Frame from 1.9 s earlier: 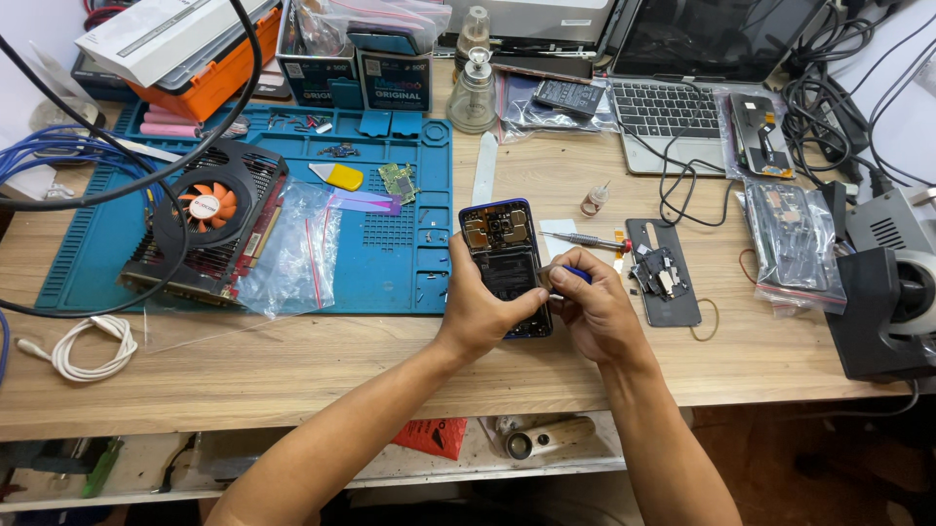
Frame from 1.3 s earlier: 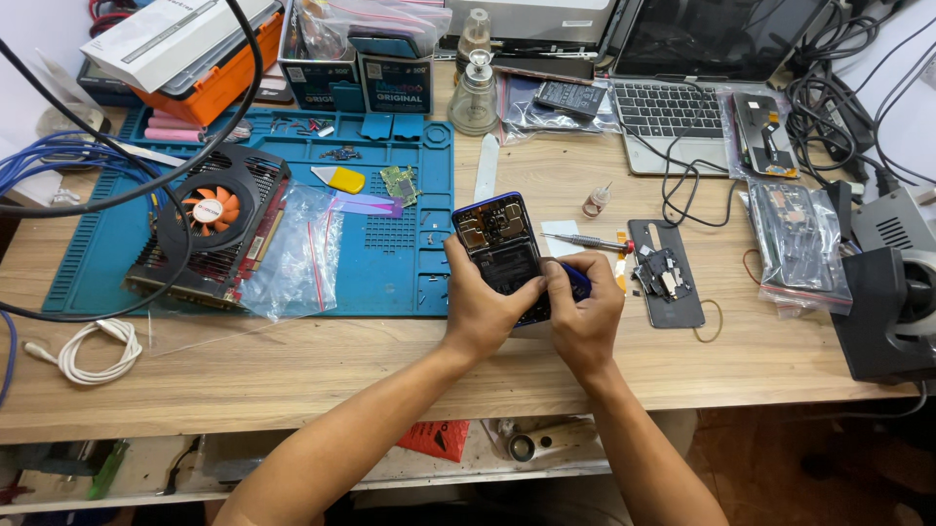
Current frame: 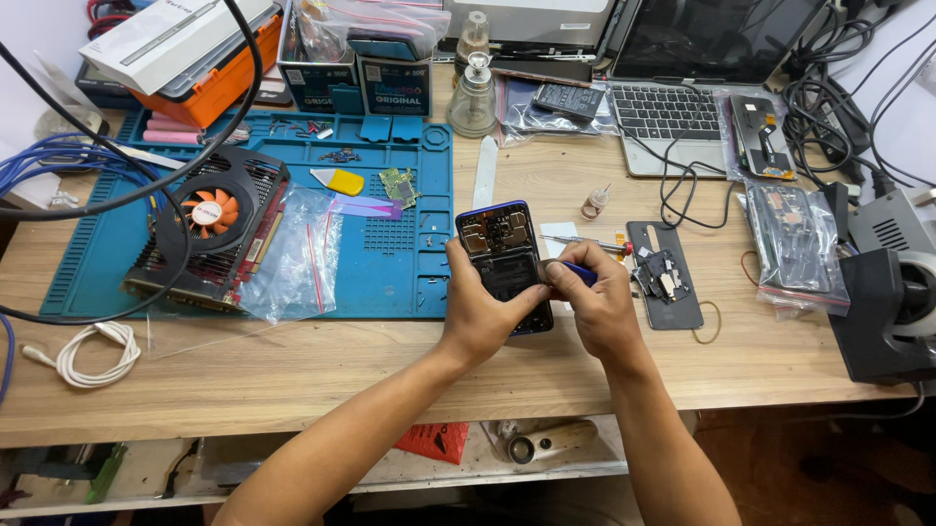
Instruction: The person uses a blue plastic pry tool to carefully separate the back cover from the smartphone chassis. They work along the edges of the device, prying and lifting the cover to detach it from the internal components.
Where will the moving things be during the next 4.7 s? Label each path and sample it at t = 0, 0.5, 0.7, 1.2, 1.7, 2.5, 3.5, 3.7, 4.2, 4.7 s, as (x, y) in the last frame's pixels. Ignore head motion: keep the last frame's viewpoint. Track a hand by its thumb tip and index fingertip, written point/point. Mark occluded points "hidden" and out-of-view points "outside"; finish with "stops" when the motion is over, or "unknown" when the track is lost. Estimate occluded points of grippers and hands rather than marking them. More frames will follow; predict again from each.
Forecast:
blue pry tool: (575, 272) (575, 274) (577, 275) (570, 284) (570, 293) (571, 292) (570, 291) (572, 291) (581, 291) (583, 290)
left hand: (549, 287)/(490, 238) (554, 298)/(500, 239) (555, 297)/(501, 239) (524, 251)/(488, 222) (519, 250)/(486, 222) (537, 273)/(480, 228) (540, 279)/(492, 233) (539, 272)/(484, 232) stops
right hand: (556, 262)/(561, 271) (559, 266)/(562, 275) (557, 268)/(562, 276) (547, 271)/(555, 275) (548, 282)/(554, 286) (543, 284)/(546, 289) (545, 289)/(549, 293) (546, 280)/(551, 285) (560, 272)/(565, 277) (557, 276)/(561, 285)

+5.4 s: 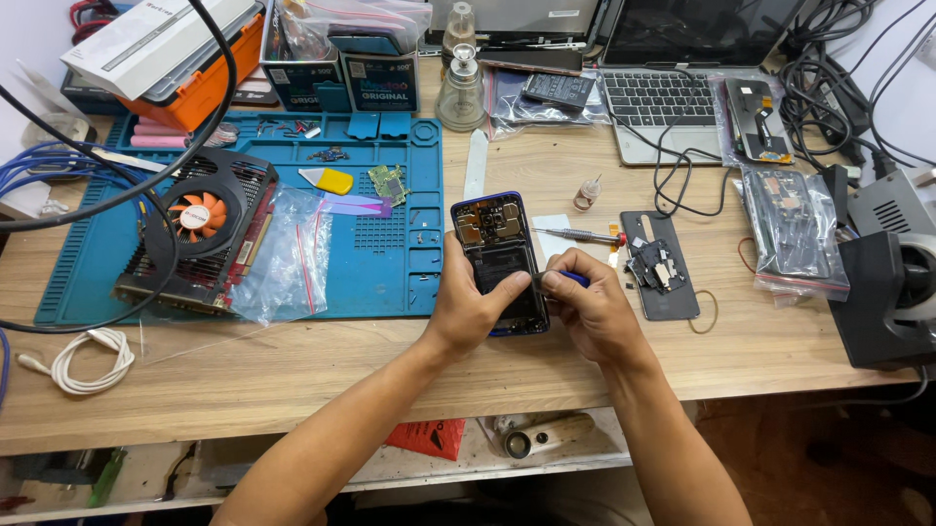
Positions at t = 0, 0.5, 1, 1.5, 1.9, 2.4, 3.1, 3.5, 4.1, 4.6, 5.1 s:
opened blue smartphone: (500, 264) (505, 269) (500, 264) (501, 269) (511, 277) (512, 287) (517, 297) stops
blue pry tool: (570, 279) (573, 283) (561, 286) (567, 293) (569, 314) (568, 323) (571, 335) stops
small dropper bottle: (586, 194) (586, 194) (586, 194) (586, 194) (586, 194) (597, 190) (577, 269) hidden hidden hidden hidden
left hand: (532, 275)/(491, 225) (533, 280)/(501, 239) (533, 258)/(493, 237) (544, 282)/(495, 235) (547, 289)/(504, 244) (547, 301)/(509, 260) (554, 311)/(517, 266) (561, 309)/(524, 264) (550, 308)/(517, 265) stops
right hand: (548, 274)/(555, 283) (546, 279)/(555, 286) (537, 276)/(545, 277) (549, 284)/(549, 282) (600, 221)/(644, 187) (585, 198)/(597, 184) (587, 267)/(569, 268) (583, 265)/(555, 278) (569, 279)/(544, 287) (575, 262)/(550, 275) (578, 245)/(555, 261)

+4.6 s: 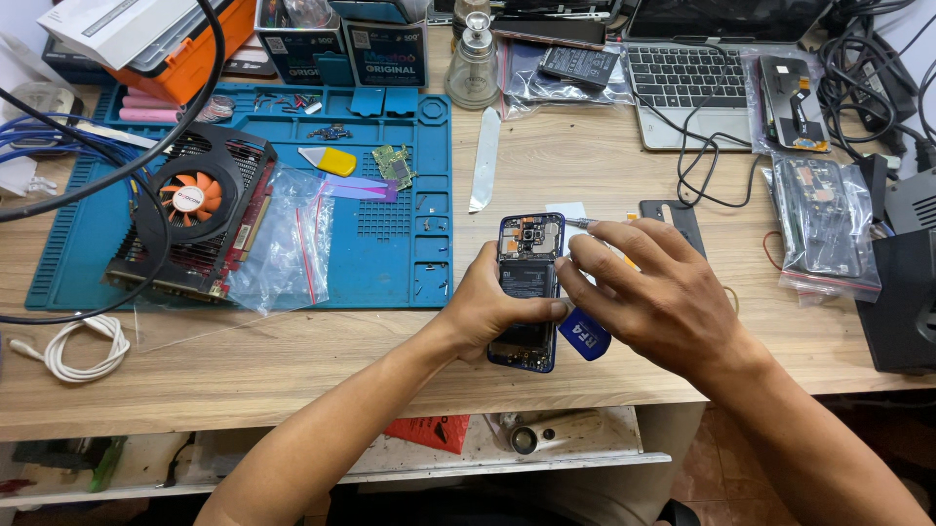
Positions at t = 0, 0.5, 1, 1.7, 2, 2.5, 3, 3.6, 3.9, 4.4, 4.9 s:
opened blue smartphone: (526, 292) (526, 294) (525, 292) (516, 268) (512, 266) (510, 266) (510, 266) (509, 266) (508, 266) (504, 259) (502, 253)
blue pry tool: (584, 333) (584, 333) (584, 333) (573, 285) (570, 275) (572, 273) (571, 270) (568, 267) (574, 268) (572, 264) (564, 258)
small dropper bottle: hidden hidden hidden (581, 297) (570, 298) hidden hidden hidden hidden (562, 317) (629, 207)
left hand: (570, 305)/(533, 256) (565, 306)/(531, 256) (574, 306)/(538, 256) (549, 275)/(516, 239) (551, 266)/(526, 242) (550, 267)/(525, 242) (548, 268)/(515, 237) (547, 266)/(502, 235) (544, 267)/(498, 238) (538, 257)/(490, 228) (550, 247)/(505, 224)
right hand: (597, 258)/(569, 271) (601, 240)/(575, 257) (599, 261)/(565, 275) (610, 286)/(582, 288) (578, 301)/(564, 286) (566, 303)/(548, 286) (563, 302)/(546, 282) (562, 299)/(535, 269) (567, 300)/(544, 282) (590, 306)/(567, 282) (621, 216)/(637, 189)

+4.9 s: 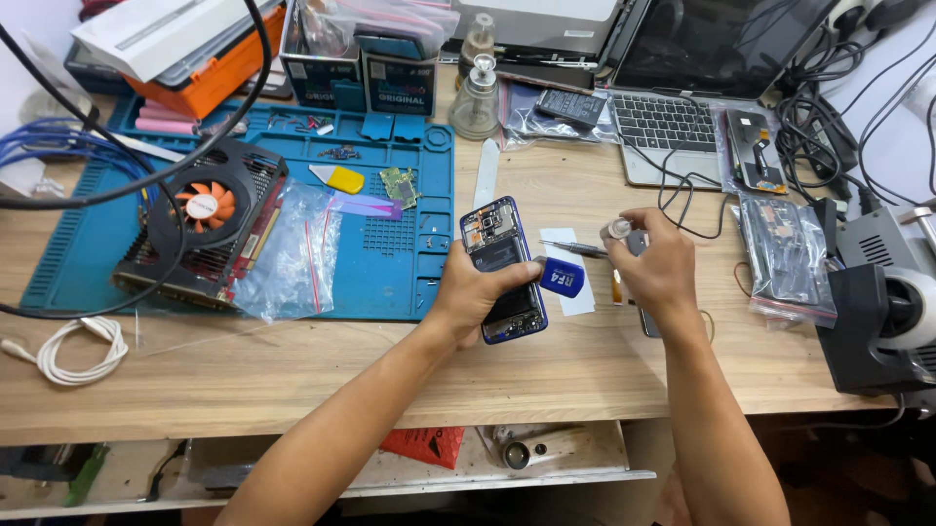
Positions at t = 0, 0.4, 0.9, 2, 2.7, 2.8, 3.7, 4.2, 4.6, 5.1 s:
blue pry tool: (560, 276) (565, 282) (572, 295) (572, 242) (564, 253) (565, 257) (571, 270) (574, 274) stops
left hand: (548, 265)/(506, 244) (561, 272)/(515, 244) (544, 274)/(495, 230) (515, 255)/(499, 232) (520, 258)/(498, 240) (521, 258)/(495, 240) (528, 262)/(500, 238) (537, 264)/(509, 233) stops
right hand: (609, 243)/(623, 219) (613, 226)/(647, 186) (555, 289)/(554, 285) (553, 238)/(569, 221) (545, 249)/(555, 235) (549, 252)/(559, 239) (558, 260)/(563, 255) (560, 267)/(562, 267) (558, 275)/(560, 275) (563, 262)/(575, 262)

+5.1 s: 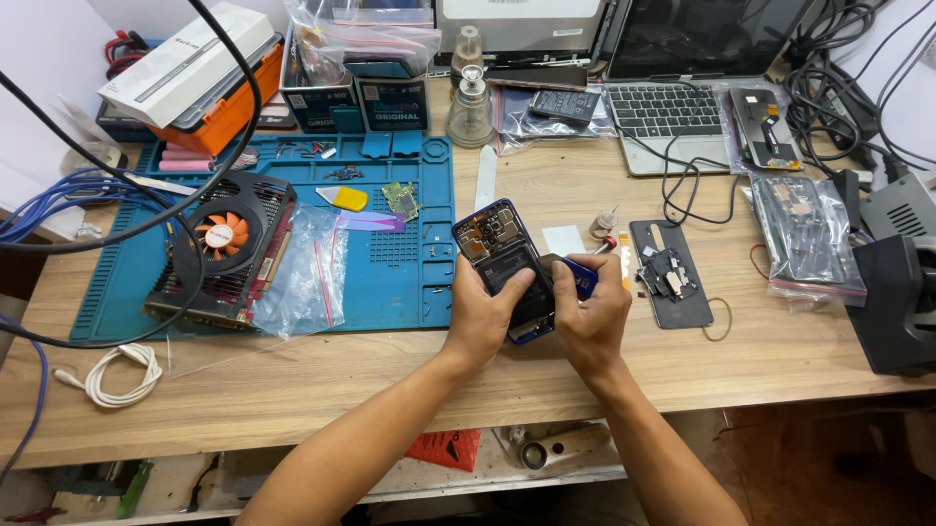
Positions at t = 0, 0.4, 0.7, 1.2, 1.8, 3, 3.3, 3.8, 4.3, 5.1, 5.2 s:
blue pry tool: (576, 276) (580, 271) (579, 274) (589, 276) (586, 276) (584, 283) (581, 285) (606, 283) (576, 300) stops
left hand: (534, 267)/(505, 251) (542, 273)/(509, 253) (547, 279)/(515, 250) (544, 283)/(512, 262) (545, 284)/(509, 265) (546, 287)/(512, 258) (548, 284)/(512, 264) (527, 264)/(508, 258) (521, 254)/(495, 239) stops
right hand: (562, 262)/(574, 261) (562, 259)/(568, 259) (566, 269)/(569, 269) (569, 263)/(575, 264) (573, 259)/(580, 261) (569, 267)/(569, 271) (565, 271)/(567, 272) (593, 268)/(589, 272) (556, 286)/(557, 287) stops

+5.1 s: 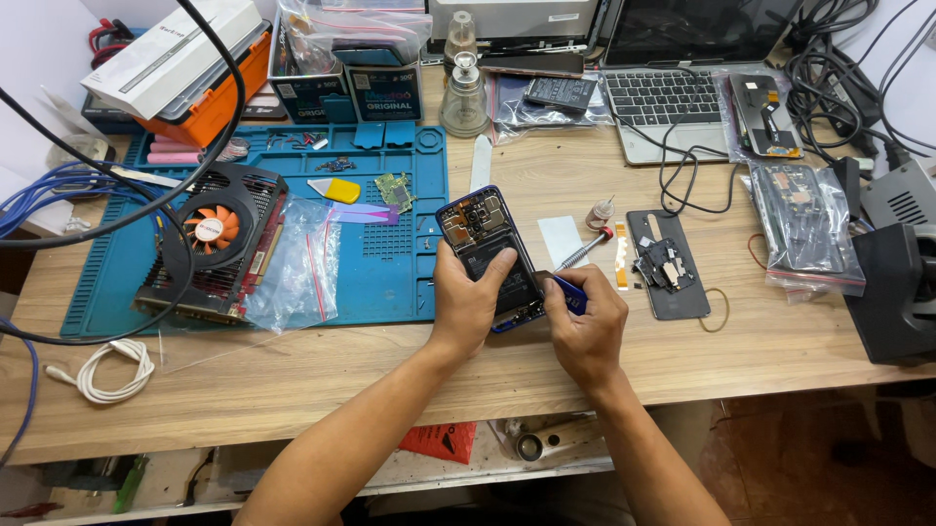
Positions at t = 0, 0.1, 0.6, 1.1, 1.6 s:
blue pry tool: (569, 294) (568, 294) (568, 295) (572, 293) (600, 292)
left hand: (510, 245)/(483, 235) (510, 246)/(483, 235) (507, 245)/(480, 234) (522, 259)/(493, 238) (506, 238)/(477, 227)
right hand: (553, 277)/(557, 279) (550, 280)/(556, 282) (550, 282)/(555, 279) (549, 285)/(546, 287) (582, 277)/(580, 279)

